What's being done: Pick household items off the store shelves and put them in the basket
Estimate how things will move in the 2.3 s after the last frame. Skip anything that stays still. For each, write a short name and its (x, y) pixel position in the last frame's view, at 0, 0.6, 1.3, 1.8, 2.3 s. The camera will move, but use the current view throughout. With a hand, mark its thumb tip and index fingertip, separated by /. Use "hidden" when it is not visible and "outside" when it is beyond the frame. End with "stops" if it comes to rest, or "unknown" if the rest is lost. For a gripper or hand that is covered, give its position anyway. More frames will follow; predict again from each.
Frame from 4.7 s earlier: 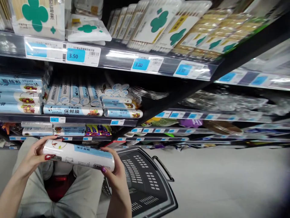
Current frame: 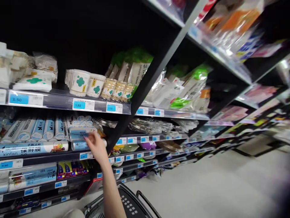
right hand: (85, 140)/(88, 139) (75, 118)/(78, 119) outside outside outside

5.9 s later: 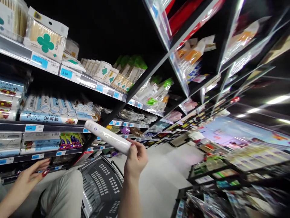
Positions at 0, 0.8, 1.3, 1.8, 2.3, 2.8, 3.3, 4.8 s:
blue and white roll of food bags: (109, 137) (80, 167) (87, 173) (83, 183) (78, 171) (78, 173) (77, 172) hidden
left hand: (43, 170)/(48, 160) (56, 170)/(55, 155) (72, 206)/(75, 192) (55, 181)/(56, 152) (53, 183)/(53, 162) (53, 186)/(52, 164) (55, 187)/(53, 165) (55, 161)/(55, 158)
right hand: (131, 143)/(128, 140) (101, 167)/(95, 161) (92, 169)/(80, 161) (80, 190)/(76, 186) (101, 185)/(91, 171) (101, 185)/(93, 171) (101, 174)/(93, 165) unknown

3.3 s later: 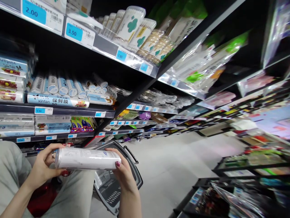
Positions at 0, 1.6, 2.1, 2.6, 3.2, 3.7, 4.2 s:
blue and white roll of food bags: hidden hidden hidden (109, 95) (76, 167) (73, 174) (72, 172)
left hand: (65, 169)/(62, 148) (66, 144)/(66, 141) unknown

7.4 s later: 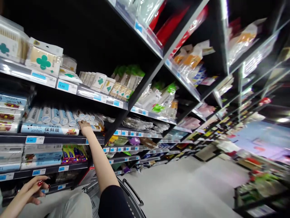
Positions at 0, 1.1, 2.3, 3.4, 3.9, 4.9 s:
blue and white roll of food bags: (92, 127) (65, 197) outside (104, 204) hidden hidden
blue and white roll of food bags: hidden (89, 124) (89, 124) (89, 124) (90, 124) (70, 196)
right hand: (77, 125)/(79, 123) (88, 216)/(96, 192) (64, 167)/(58, 165) (107, 171)/(104, 177) (79, 115)/(80, 117) (99, 199)/(102, 181)

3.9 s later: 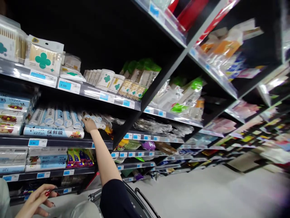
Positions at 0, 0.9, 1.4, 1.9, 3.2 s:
blue and white roll of food bags: (95, 125) (71, 209) outside outside (66, 215)
left hand: (48, 188)/(54, 186) outside/(34, 190) unknown
right hand: (83, 116)/(84, 119) outside/(108, 194) (79, 171)/(72, 167) (52, 196)/(51, 191) outside/(95, 204)

